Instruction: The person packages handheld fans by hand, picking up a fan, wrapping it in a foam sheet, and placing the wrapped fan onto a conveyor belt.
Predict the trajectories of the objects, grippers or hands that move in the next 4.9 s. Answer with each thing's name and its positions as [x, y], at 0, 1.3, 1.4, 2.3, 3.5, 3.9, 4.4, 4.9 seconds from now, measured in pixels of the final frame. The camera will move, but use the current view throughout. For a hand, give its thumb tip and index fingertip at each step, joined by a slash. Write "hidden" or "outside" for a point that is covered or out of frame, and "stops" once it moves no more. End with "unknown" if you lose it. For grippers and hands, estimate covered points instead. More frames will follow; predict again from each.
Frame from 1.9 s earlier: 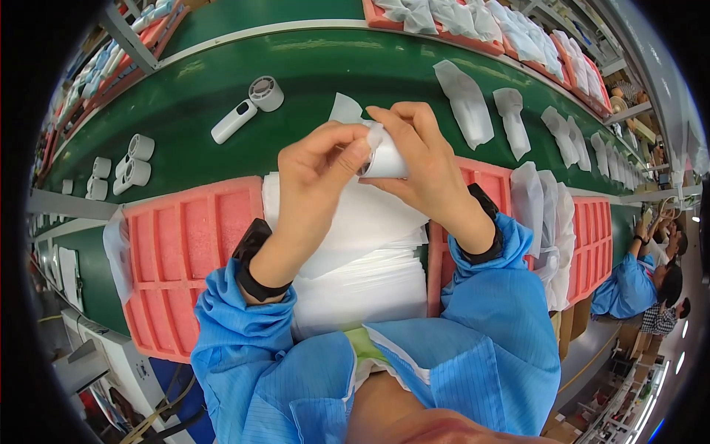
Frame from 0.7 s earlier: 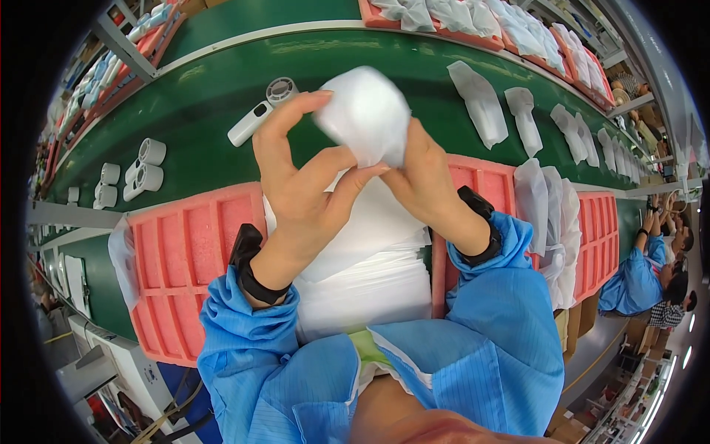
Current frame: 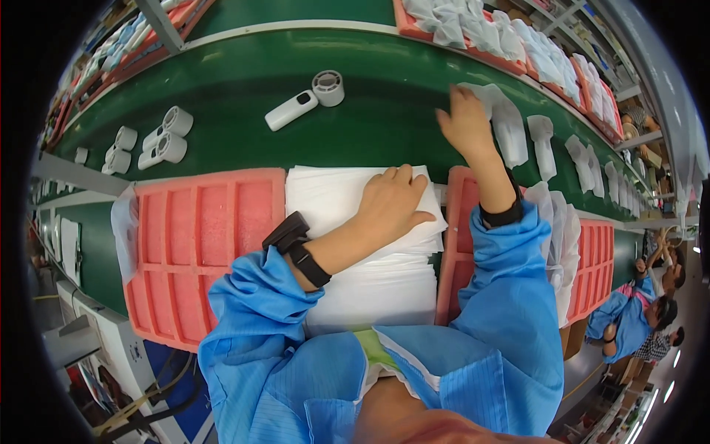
white handheld fan: [477, 105] [528, 138] stops
white handheld fan: [307, 100] [438, 159] [436, 156] [433, 151] [428, 134] [432, 136] [454, 112] [485, 106]
white foam sleeve: [477, 105] [528, 138] stops
white foam sleeve: hidden [409, 137] [410, 133] [434, 147] [431, 134] [436, 136] [454, 112] [484, 105]
left hand: [427, 207]/[417, 191] [392, 131]/[392, 129] [387, 129]/[390, 127] [412, 184]/[435, 123] [399, 158]/[390, 141] [421, 171]/[416, 158] [397, 136]/[391, 130] [435, 212]/[429, 188]
right hand: [435, 115]/[449, 87] [427, 181]/[428, 122] [420, 178]/[420, 119] [408, 160]/[446, 125] [417, 167]/[415, 139] [418, 164]/[430, 134] [453, 133]/[454, 123] [299, 127]/[296, 95]

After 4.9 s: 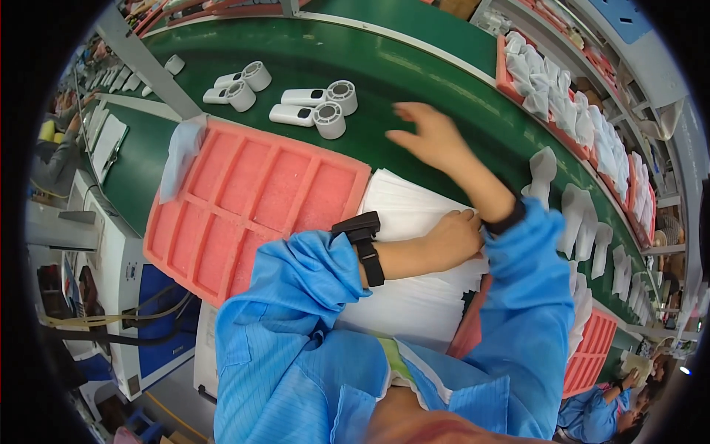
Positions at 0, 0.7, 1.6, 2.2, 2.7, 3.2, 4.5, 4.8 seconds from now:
white handheld fan: [309, 117] [484, 145] [544, 212] [517, 202] [503, 187] [495, 180] [543, 178] [543, 178]
white handheld fan: [321, 98] [321, 98] [321, 98] [321, 98] [321, 98] [321, 98] [398, 121] [477, 135]
white foam sleeve: hidden hidden [467, 227] [504, 176] [495, 181] [490, 178] [543, 178] [543, 178]
left hand: [482, 256]/[485, 234] [476, 241]/[474, 235] [487, 201]/[483, 198] [490, 230]/[505, 223] [482, 204]/[508, 168] [498, 209]/[498, 186] [467, 239]/[468, 232] [469, 235]/[469, 231]
right hand: [396, 136]/[403, 106] [476, 168]/[492, 126] [540, 233]/[545, 193] [488, 213]/[514, 168] [481, 222]/[509, 180] [478, 205]/[496, 183] [399, 134]/[414, 103] [458, 139]/[470, 116]

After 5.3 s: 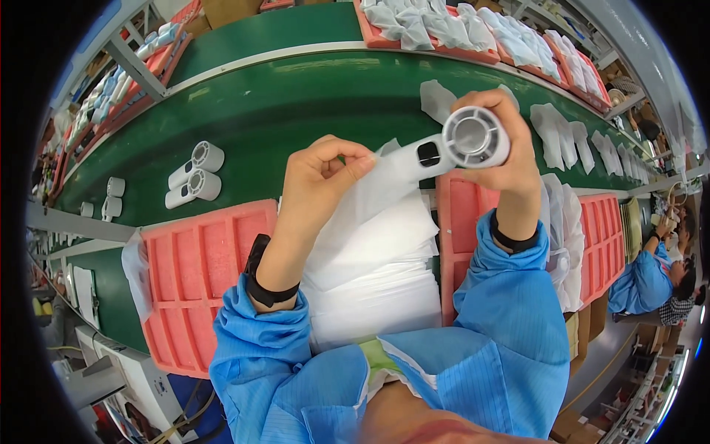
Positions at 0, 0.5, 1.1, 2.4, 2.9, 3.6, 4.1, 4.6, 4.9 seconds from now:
white handheld fan: [444, 150] [386, 167] [377, 151] [372, 137] [419, 110] [445, 109] stops
white handheld fan: [193, 189] [193, 189] [193, 189] [193, 189] [193, 189] [217, 191] [382, 144] [469, 146] [427, 163]
white foam sleeve: [364, 200] [357, 144] [372, 149] [371, 137] [419, 110] [445, 109] stops
white foam sleeve: hidden hidden hidden hidden hidden hidden [387, 221] [388, 208] [378, 167]
left hand: [369, 161]/[367, 161] [335, 141]/[339, 134] [381, 175]/[381, 136] [374, 167]/[361, 159] [405, 194]/[394, 182] [418, 208]/[416, 198] [412, 198]/[406, 195] [396, 181]/[391, 180] [361, 150]/[367, 150]
right hand: [463, 169]/[467, 107] [382, 188]/[375, 136] [375, 177]/[390, 120] [371, 179]/[382, 147] [417, 141]/[424, 122] [257, 195]/[254, 164] [440, 155]/[443, 93] [481, 166]/[478, 109] [413, 195]/[402, 135]

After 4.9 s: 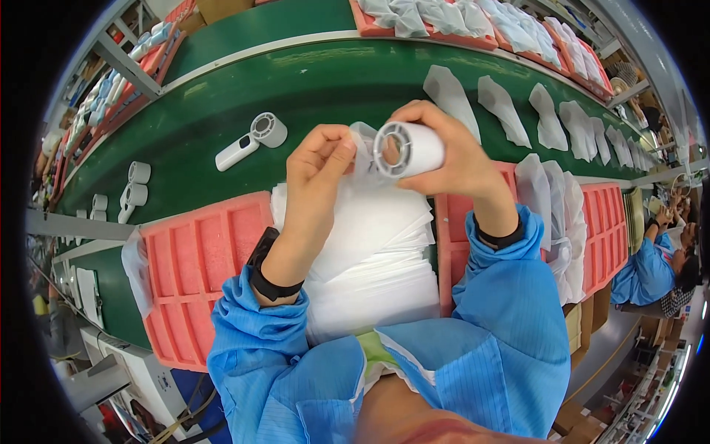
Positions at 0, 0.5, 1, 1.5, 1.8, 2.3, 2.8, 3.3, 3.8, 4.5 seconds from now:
white handheld fan: [402, 150] [385, 150] [379, 148] [366, 152] [358, 146] [362, 124] [386, 96] [475, 107] stops
white handheld fan: [252, 140] [252, 140] [252, 140] [252, 140] [252, 140] [252, 140] [252, 140] [252, 140] [360, 106] [396, 139]
white foam sleeve: [364, 155] [359, 127] [368, 145] [365, 151] [358, 143] [361, 124] [386, 96] [475, 107] stops
white foam sleeve: hidden hidden hidden hidden hidden hidden hidden hidden [375, 207] [352, 138]
left hand: [352, 139]/[359, 139] [372, 167]/[376, 157] [379, 177]/[385, 162] [377, 162]/[363, 107] [367, 179]/[354, 123] [370, 157]/[353, 147] [347, 138]/[335, 130] [405, 197]/[395, 183] [389, 174]/[384, 170] [336, 129]/[348, 123]
right hand: [406, 183]/[394, 123] [376, 179]/[370, 120] [373, 174]/[377, 125] [367, 175]/[384, 129] [362, 174]/[367, 136] [372, 166]/[382, 142] [410, 130]/[417, 108] [352, 132]/[356, 91] [367, 109]/[376, 79] [390, 170]/[390, 107]

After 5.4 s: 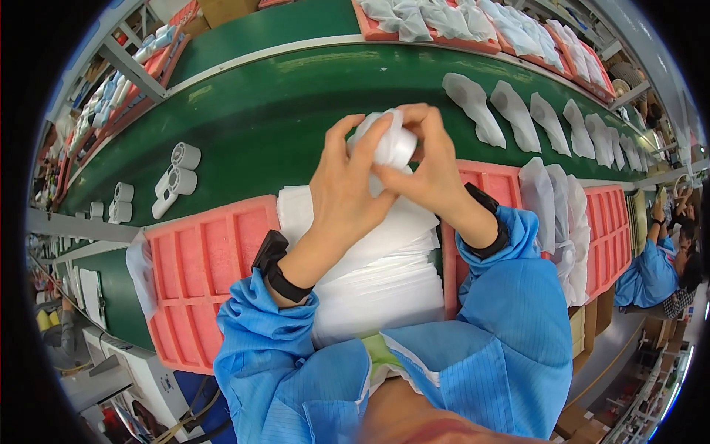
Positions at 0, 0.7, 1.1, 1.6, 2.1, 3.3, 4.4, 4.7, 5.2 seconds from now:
white handheld fan: [385, 139] [362, 122] [360, 128] [438, 98] [482, 113] stops
white handheld fan: [174, 190] [174, 190] [174, 190] [174, 190] [174, 190] [462, 124] [371, 162] [386, 148] [344, 153]
white foam sleeve: [380, 137] [362, 122] [360, 124] [439, 98] [482, 113] stops
white foam sleeve: hidden hidden hidden hidden hidden [373, 200] [344, 136] [375, 139] [345, 144]
left hand: [378, 171]/[379, 121] [367, 153]/[350, 130] [322, 129]/[314, 127] [418, 209]/[403, 192] [427, 204]/[419, 178] [385, 164]/[379, 163] [361, 154]/[338, 110] [398, 202]/[417, 171] [372, 171]/[351, 125]
right hand: [380, 161]/[398, 108] [386, 156]/[390, 134] [379, 169]/[384, 143] [446, 118]/[452, 104] [226, 169]/[218, 143] [486, 131]/[480, 85] [385, 171]/[380, 115] [384, 160]/[393, 109] [368, 189]/[381, 137]

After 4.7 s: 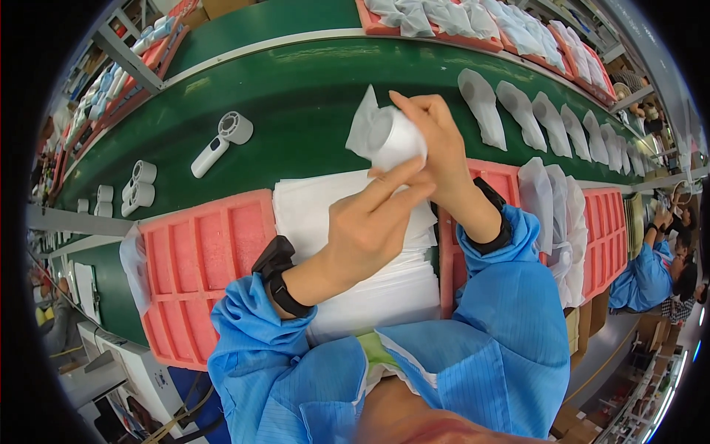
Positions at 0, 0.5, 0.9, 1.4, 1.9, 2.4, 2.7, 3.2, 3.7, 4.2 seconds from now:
white handheld fan: [394, 139] [348, 142] [376, 119] [364, 127] [445, 90] [461, 99] stops
white handheld fan: [223, 142] [223, 142] [223, 142] [223, 142] [223, 142] [237, 144] [230, 155] [458, 126] [387, 146] [421, 120]
white foam sleeve: [379, 131] [348, 135] [376, 115] [364, 124] [445, 90] [461, 99] stops
white foam sleeve: hidden hidden hidden hidden hidden hidden hidden [376, 191] [348, 131] [389, 126]
left hand: [400, 200]/[422, 167] [374, 166]/[353, 117] [362, 164]/[336, 127] [341, 136]/[321, 129] [414, 207]/[401, 189] [405, 204]/[401, 189] [414, 200]/[406, 193] [390, 164]/[387, 163] [346, 131]/[352, 127] [390, 178]/[406, 151]
right hand: [386, 155]/[398, 102] [369, 185]/[384, 131] [375, 171]/[380, 134] [383, 178]/[383, 145] [439, 114]/[441, 91] [269, 135]/[271, 100] [298, 130]/[304, 95] [485, 145]/[487, 87] [370, 170]/[375, 112] [382, 148]/[406, 98]

